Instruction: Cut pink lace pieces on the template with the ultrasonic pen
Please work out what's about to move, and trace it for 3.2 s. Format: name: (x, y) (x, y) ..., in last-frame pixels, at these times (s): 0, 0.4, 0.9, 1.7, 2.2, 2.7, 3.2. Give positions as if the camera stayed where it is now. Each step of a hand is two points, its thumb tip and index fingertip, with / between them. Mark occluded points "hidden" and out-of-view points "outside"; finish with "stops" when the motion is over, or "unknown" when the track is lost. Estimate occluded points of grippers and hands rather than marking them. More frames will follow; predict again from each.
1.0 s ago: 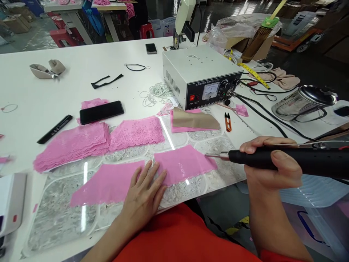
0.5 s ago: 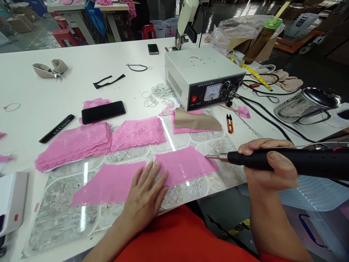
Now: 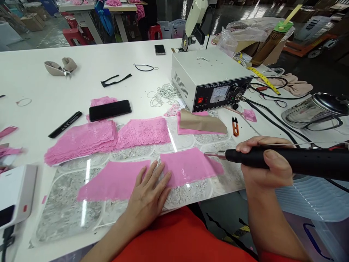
black ultrasonic pen: (288, 159) (274, 157) (245, 152) (235, 150) (217, 153) (201, 165) (194, 166)
left hand: (166, 185)/(171, 174) (166, 186)/(171, 174) (168, 188)/(171, 176) (168, 188)/(171, 177) (168, 189)/(171, 178) (169, 203)/(170, 195) (168, 203)/(170, 195)
right hand: (264, 153)/(262, 145) (261, 155)/(257, 148) (242, 152)/(237, 142) (231, 148)/(227, 141) (212, 149)/(209, 142) (203, 156)/(200, 150) (197, 158)/(193, 152)

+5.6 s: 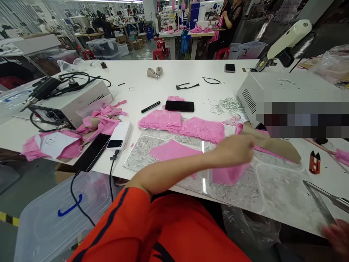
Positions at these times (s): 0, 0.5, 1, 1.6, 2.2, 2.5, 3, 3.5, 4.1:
layered pink lace panel: (174, 151) (174, 151) (175, 159) (174, 155) (154, 112) (155, 115) stops
layered pink lace panel: (229, 172) (189, 154) (174, 156) (174, 153) (154, 110) (155, 115) stops
pink lace piece: (203, 129) (203, 129) (203, 129) (203, 129) (203, 129) (203, 129) (196, 128) (177, 157) (176, 161)
left hand: (247, 150)/(251, 154) (169, 144)/(170, 144) (151, 153)/(154, 154) (153, 150)/(154, 154) (140, 116)/(140, 120) (164, 128)/(169, 127) (187, 123)/(188, 125) (154, 153)/(152, 157) (183, 132)/(182, 136)

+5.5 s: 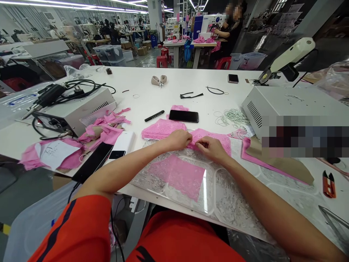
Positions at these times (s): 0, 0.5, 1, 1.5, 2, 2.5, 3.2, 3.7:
pink lace piece: (210, 141) (211, 141) (210, 141) (210, 141) (207, 140) (218, 141) (259, 197) (257, 198)
brown paper pattern: (281, 162) (281, 162) (281, 162) (281, 162) (281, 162) (281, 162) (281, 162) (276, 155)
left hand: (188, 140)/(188, 145) (190, 141)/(189, 142) (190, 140)/(189, 142) (190, 140)/(189, 142) (188, 138)/(187, 141) (220, 145)/(210, 144) (229, 197)/(224, 198) (248, 146)/(259, 140)
right hand: (197, 144)/(196, 147) (196, 142)/(196, 147) (194, 141)/(193, 144) (194, 141)/(193, 144) (198, 137)/(199, 140) (218, 127)/(220, 129) (309, 224)/(310, 227) (289, 170)/(285, 160)

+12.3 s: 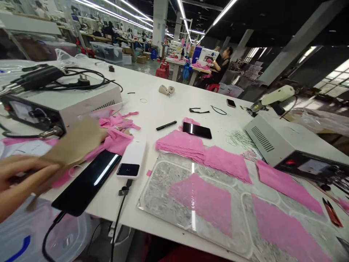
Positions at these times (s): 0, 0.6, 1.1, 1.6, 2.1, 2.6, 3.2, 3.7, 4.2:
brown paper pattern: hidden (149, 124) (165, 129) stops
pink mesh lining piece: (289, 186) (289, 186) (289, 186) (285, 175) (294, 178) (296, 178) (314, 186) (305, 231) (302, 230)
pink mesh lining piece: hidden hidden hidden hidden hidden hidden (311, 184) (306, 230) (304, 229)

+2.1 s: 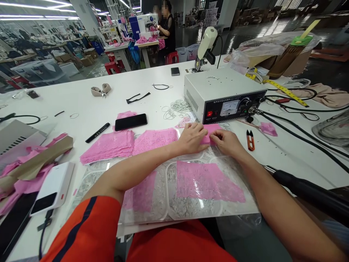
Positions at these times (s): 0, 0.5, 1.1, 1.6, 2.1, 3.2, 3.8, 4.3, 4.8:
pink mesh lining piece: (210, 133) (212, 133) (215, 137) (210, 179) (210, 179) (212, 180) (196, 190) stops
pink mesh lining piece: hidden hidden (215, 136) (210, 178) (210, 178) (212, 180) (176, 183) (137, 188) (133, 192)
left hand: (208, 146)/(205, 137) (204, 134)/(202, 137) (200, 140)/(199, 146) (196, 186)/(193, 189) (191, 184)/(195, 187) (194, 191)/(191, 189) (170, 167)/(169, 171) (118, 190)/(121, 193) (110, 194)/(117, 195)
right hand: (211, 136)/(214, 142) (212, 134)/(213, 140) (224, 147)/(218, 145) (236, 195)/(225, 191) (242, 192)/(238, 190) (246, 186)/(243, 190) (180, 179)/(183, 178) (165, 196)/(162, 195) (156, 201)/(157, 205)

